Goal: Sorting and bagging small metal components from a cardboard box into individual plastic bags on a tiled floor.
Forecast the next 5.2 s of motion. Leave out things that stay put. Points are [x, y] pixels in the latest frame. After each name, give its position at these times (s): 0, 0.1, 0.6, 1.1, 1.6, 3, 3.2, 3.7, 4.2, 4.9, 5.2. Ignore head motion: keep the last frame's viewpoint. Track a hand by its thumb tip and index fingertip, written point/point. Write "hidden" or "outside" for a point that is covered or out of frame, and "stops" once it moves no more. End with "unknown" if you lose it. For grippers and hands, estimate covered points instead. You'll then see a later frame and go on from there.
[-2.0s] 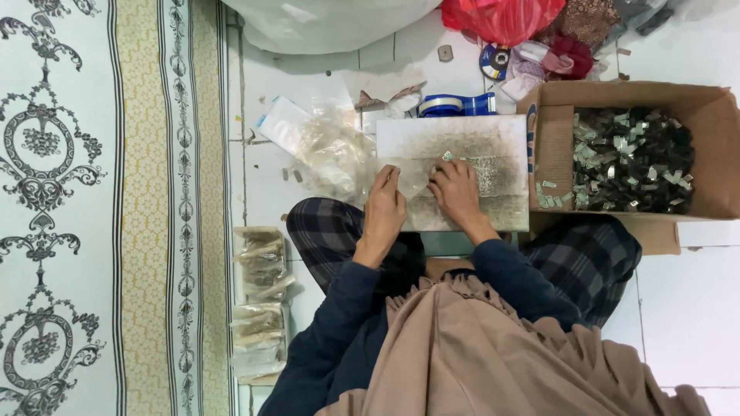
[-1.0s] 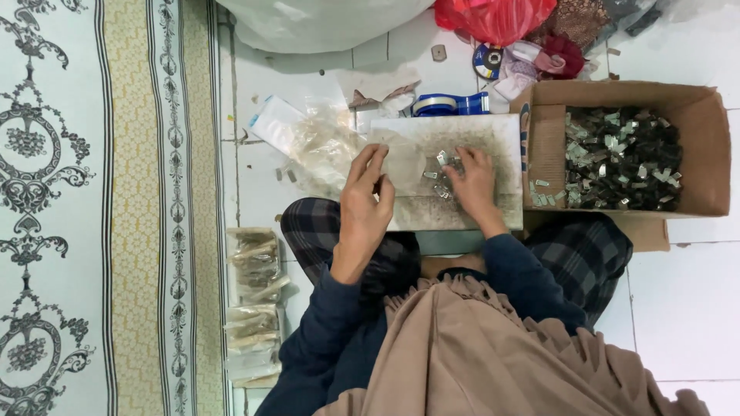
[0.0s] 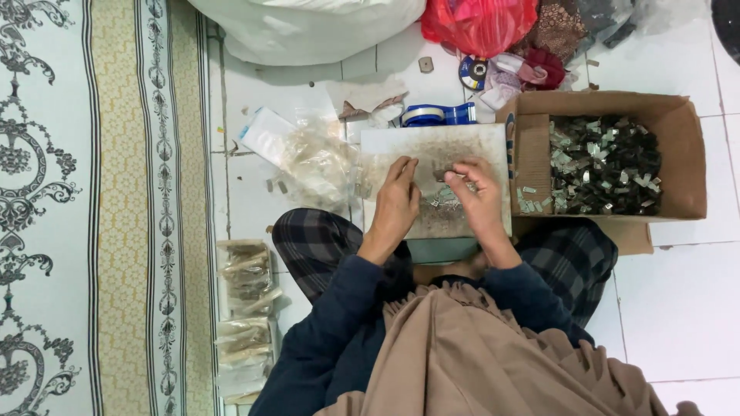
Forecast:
clear plastic bag: [407, 173] [406, 175] [403, 183] [420, 184] [414, 171] [396, 162] [407, 177] [404, 178] [403, 175] [419, 182] [416, 180]
left hand: [413, 183]/[416, 156] [412, 183]/[414, 157] [397, 190]/[400, 161] [426, 200]/[429, 175] [408, 181]/[409, 149] [386, 180]/[384, 144] [402, 185]/[404, 157] [412, 198]/[416, 172] [412, 188]/[414, 162] [418, 196]/[419, 169] [421, 202]/[423, 174]
right hand: [445, 176]/[451, 167] [439, 173]/[440, 162] [443, 198]/[454, 181] [467, 182]/[472, 178] [453, 176]/[457, 163] [459, 206]/[477, 188] [447, 204]/[457, 188] [451, 185]/[452, 180] [454, 173]/[453, 163] [432, 191]/[442, 187] [438, 190]/[444, 185]

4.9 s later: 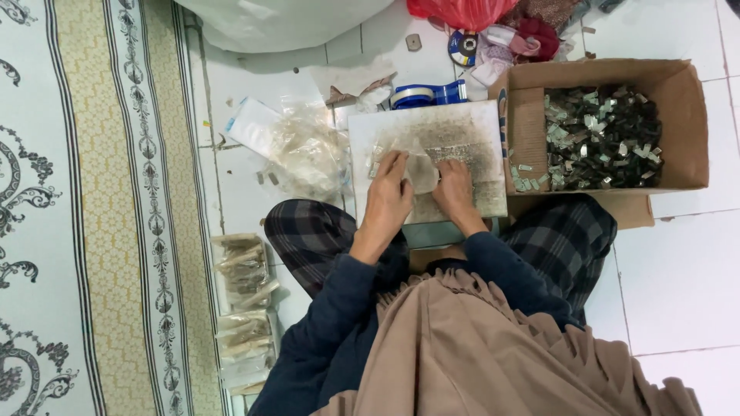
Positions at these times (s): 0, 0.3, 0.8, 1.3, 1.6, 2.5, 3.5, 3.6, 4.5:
clear plastic bag: [407, 165] [405, 163] [408, 158] [389, 151] [400, 160] [385, 153] [408, 163] [408, 163] [407, 152]
small metal pieces: [437, 173] [433, 180] [438, 182] [426, 167] hidden hidden [383, 164] [383, 163] hidden
left hand: [406, 180]/[406, 151] [411, 186]/[412, 157] [414, 173]/[416, 144] [375, 168]/[372, 134] [404, 178]/[402, 150] [372, 174]/[369, 138] [417, 185]/[419, 159] [417, 185]/[418, 159] [400, 174]/[400, 137]
right hand: [425, 173]/[435, 169] [431, 172]/[437, 167] [454, 150]/[456, 141] [425, 189]/[429, 183] [433, 187]/[435, 184] [440, 190]/[424, 166] [452, 187]/[443, 166] [449, 187]/[442, 164] [467, 190]/[470, 181]

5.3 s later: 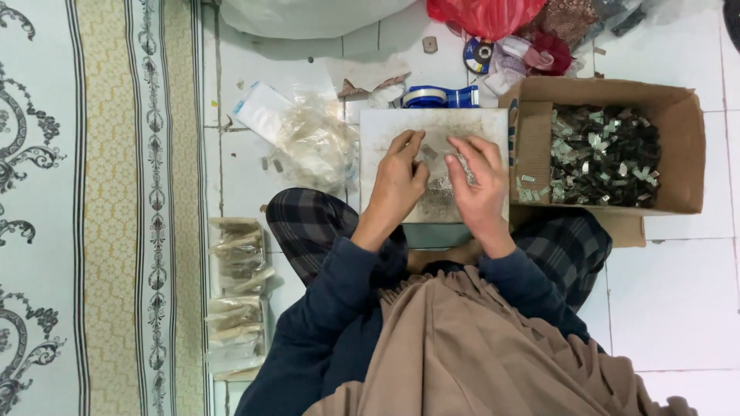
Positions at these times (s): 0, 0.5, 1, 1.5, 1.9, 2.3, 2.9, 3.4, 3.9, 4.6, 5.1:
clear plastic bag: [430, 162] [438, 131] [461, 108] [456, 97] [458, 113] [463, 122] [463, 130] [457, 134] [456, 128] [429, 157] [429, 184]
left hand: [420, 159]/[420, 131] [425, 153]/[414, 114] [351, 163]/[348, 142] [391, 170]/[390, 164] [430, 181]/[428, 188] [435, 187]/[434, 194] [440, 185]/[436, 194] [446, 183]/[447, 195] [454, 203]/[472, 211] [404, 199]/[405, 180] [407, 211]/[422, 186]
right hand: [451, 154]/[453, 136] [435, 148]/[427, 149] [445, 127]/[451, 135] [441, 117]/[434, 117] [455, 112]/[450, 119] [454, 120]/[453, 129] [458, 127]/[453, 124] [449, 132]/[448, 130] [447, 136]/[444, 135] [437, 162]/[435, 154] [440, 202]/[428, 191]

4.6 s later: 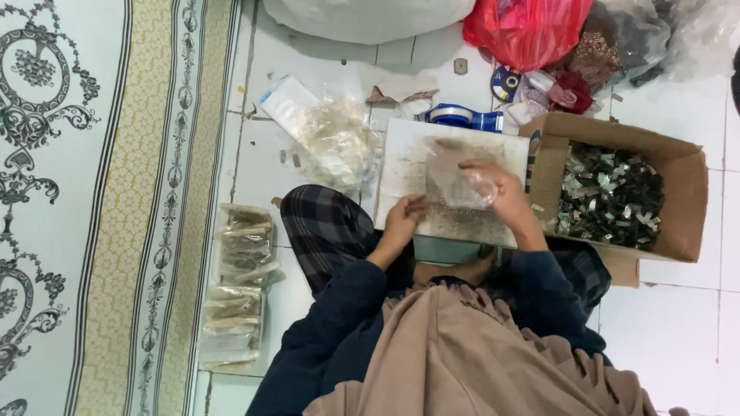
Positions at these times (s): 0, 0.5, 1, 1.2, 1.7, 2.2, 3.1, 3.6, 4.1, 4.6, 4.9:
clear plastic bag: [458, 176] [448, 202] [448, 186] [451, 181] [449, 177] [448, 183] [447, 180] [443, 180] [448, 182] [459, 183] [459, 179]
left hand: [420, 212]/[423, 195] [421, 225]/[440, 202] [427, 203]/[426, 171] [440, 211]/[456, 195] [437, 210]/[440, 200] [439, 200]/[436, 196] [432, 202]/[436, 193] [426, 184]/[433, 181] [434, 189]/[431, 184] [437, 183]/[447, 183] [435, 181]/[447, 181]
right hand: [466, 182]/[464, 173] [458, 221]/[448, 208] [460, 192]/[474, 172] [457, 193]/[466, 182] [449, 205]/[449, 193] [454, 197]/[454, 197] [456, 201]/[457, 193] [458, 187]/[457, 183] [461, 186]/[463, 185] [477, 167]/[480, 167] [501, 119]/[496, 118]

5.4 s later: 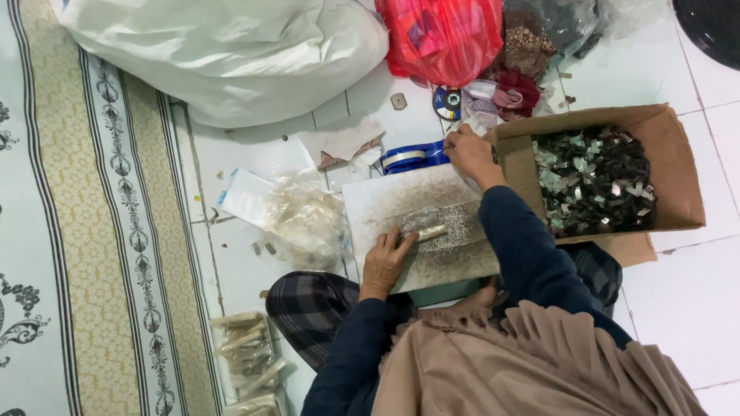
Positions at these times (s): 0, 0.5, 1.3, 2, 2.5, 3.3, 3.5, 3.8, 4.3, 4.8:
clear plastic bag: [427, 230] [426, 229] [425, 227] [427, 227] [415, 235] [408, 243] [389, 257] [290, 328] [233, 382] hidden
strip of clear tape: hidden [450, 135] [456, 130] [449, 167] [416, 225] hidden hidden hidden hidden hidden
left hand: [404, 239]/[414, 237] [402, 237]/[413, 236] [403, 235]/[413, 233] [404, 236]/[415, 232] [407, 243]/[414, 239] [403, 246]/[402, 246] [377, 256]/[379, 253] [285, 343]/[278, 331] [223, 403]/[218, 388] [271, 312]/[269, 300]
right hand: [445, 151]/[446, 147] [446, 146]/[442, 133] [461, 143]/[462, 132] [446, 182]/[445, 156] [428, 230]/[409, 206] [413, 244]/[415, 235] [393, 263]/[394, 251] [304, 319]/[300, 315] [254, 376]/[243, 371] [300, 293]/[292, 283]

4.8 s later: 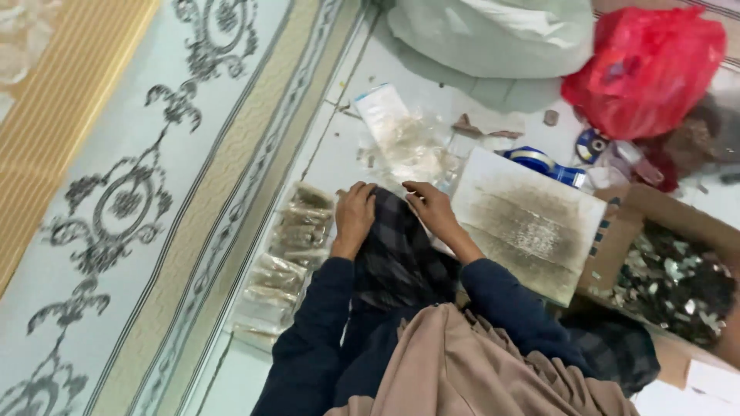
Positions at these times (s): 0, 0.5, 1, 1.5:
clear plastic bag: [488, 120] [488, 120] [491, 122] [518, 117]
left hand: [372, 194]/[374, 184] [519, 155]/[502, 145] [525, 128]/[492, 134] [561, 122]/[546, 112]
right hand: [407, 193]/[404, 182] [539, 207]/[533, 200] stops

